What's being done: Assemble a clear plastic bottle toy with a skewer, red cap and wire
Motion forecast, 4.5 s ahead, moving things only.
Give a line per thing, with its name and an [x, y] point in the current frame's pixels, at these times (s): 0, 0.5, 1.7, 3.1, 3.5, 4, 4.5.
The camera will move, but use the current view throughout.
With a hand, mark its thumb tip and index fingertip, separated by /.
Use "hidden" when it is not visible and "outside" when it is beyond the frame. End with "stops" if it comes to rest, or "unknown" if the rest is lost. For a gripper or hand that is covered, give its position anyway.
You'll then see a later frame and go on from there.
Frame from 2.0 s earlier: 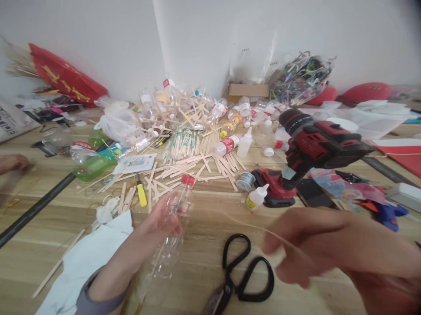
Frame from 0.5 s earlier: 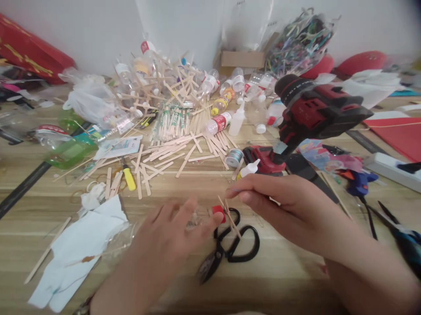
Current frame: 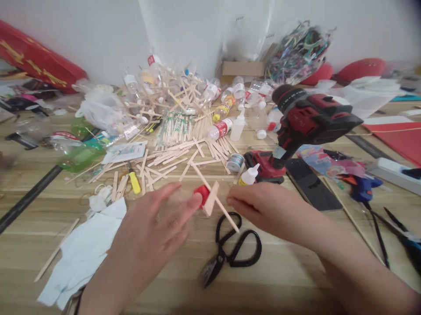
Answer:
clear plastic bottle toy with red cap and skewer: [168, 210] [155, 215] [155, 214] [153, 205] [135, 214] [122, 209] [146, 207]
thin green wire: hidden hidden hidden [212, 203] [218, 192] [220, 185] [222, 177]
left hand: [182, 221]/[199, 198] [178, 211]/[203, 194] [176, 208]/[206, 193] [167, 176]/[159, 157] [138, 172]/[147, 168] [110, 167]/[129, 169] [134, 163]/[150, 166]

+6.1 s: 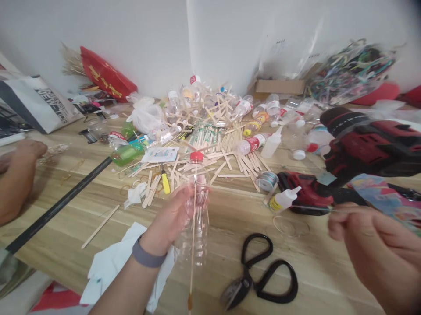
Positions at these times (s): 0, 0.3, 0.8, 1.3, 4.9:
clear plastic bottle toy with red cap and skewer: [195, 217] [197, 220] [191, 225] [186, 234] [210, 221]
thin green wire: [289, 206] [251, 217] [242, 218] [237, 220] hidden
left hand: [196, 186]/[205, 181] [197, 187]/[209, 183] [187, 185]/[210, 189] [179, 186]/[205, 185] [194, 186]/[200, 185]
right hand: [337, 214]/[325, 229] [298, 221]/[293, 242] [266, 220]/[274, 244] [260, 224]/[267, 240] unknown

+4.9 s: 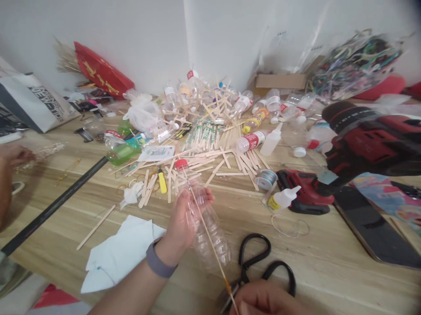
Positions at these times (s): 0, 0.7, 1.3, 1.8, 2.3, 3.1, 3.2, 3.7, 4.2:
clear plastic bottle toy with red cap and skewer: [205, 222] [201, 220] [193, 230] [192, 221] [192, 222] [209, 249] [209, 252] [194, 226] [192, 223]
thin green wire: hidden [228, 238] [225, 217] [254, 206] [312, 194] [248, 221] [248, 221] [258, 206] [324, 199]
left hand: [189, 186]/[196, 184] [188, 180]/[197, 184] [198, 184]/[211, 196] [198, 187]/[204, 190] [198, 187]/[205, 191] [223, 211]/[229, 208] [224, 213]/[230, 209] [203, 191]/[208, 196] [202, 188]/[205, 193]

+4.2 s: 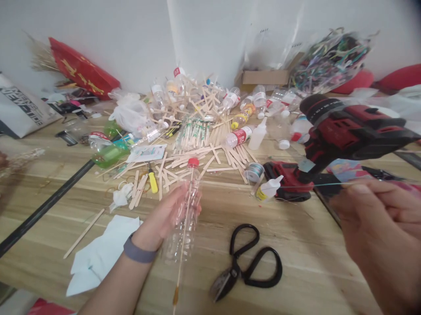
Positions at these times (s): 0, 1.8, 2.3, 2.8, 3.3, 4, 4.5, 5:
clear plastic bottle toy with red cap and skewer: [183, 219] [182, 219] [193, 241] [198, 249] [177, 216] [184, 219] [178, 222] [170, 214]
thin green wire: [303, 186] [311, 184] [245, 206] [240, 223] [293, 179] [247, 195] [234, 206] [223, 206]
left hand: [191, 184]/[195, 189] [191, 185]/[195, 190] [207, 205]/[215, 200] [216, 220]/[224, 207] [182, 180]/[190, 183] [191, 186]/[196, 190] [191, 187]/[193, 190] [187, 187]/[186, 183]
right hand: [348, 181]/[343, 189] [349, 177]/[379, 215] [263, 213]/[260, 224] [251, 222]/[249, 234] [349, 176]/[352, 203] [287, 207]/[276, 207] [264, 216]/[254, 213] [253, 224]/[255, 232]

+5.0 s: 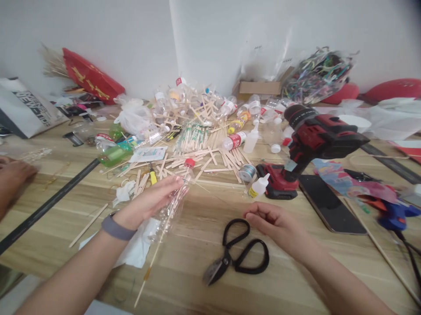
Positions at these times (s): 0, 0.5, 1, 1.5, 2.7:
clear plastic bottle toy with red cap and skewer: [170, 205] [166, 200] [161, 203] [174, 204] [160, 204]
thin green wire: [217, 199] [216, 201] [210, 202] [220, 209] [244, 202]
left hand: [186, 182]/[185, 180] [188, 186]/[183, 175] [226, 222]/[238, 211] [190, 205]/[186, 181] [179, 199]/[167, 183]
right hand: [242, 214]/[245, 223] [237, 219]/[238, 226] [238, 221]/[233, 225] [250, 222]/[243, 227] [278, 215]/[274, 221]

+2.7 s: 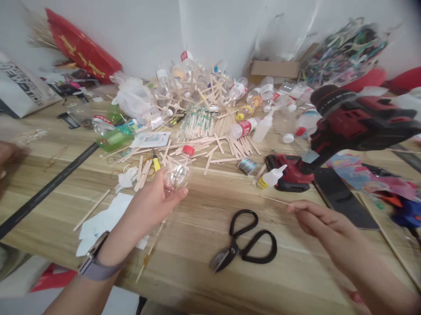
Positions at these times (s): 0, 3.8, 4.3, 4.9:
clear plastic bottle toy with red cap and skewer: [166, 192] [168, 196] [166, 194] [154, 175]
thin green wire: [253, 193] hidden hidden [291, 183]
left hand: [186, 188]/[172, 171] [184, 189]/[173, 176] [181, 187]/[171, 178] [166, 179]/[158, 162]

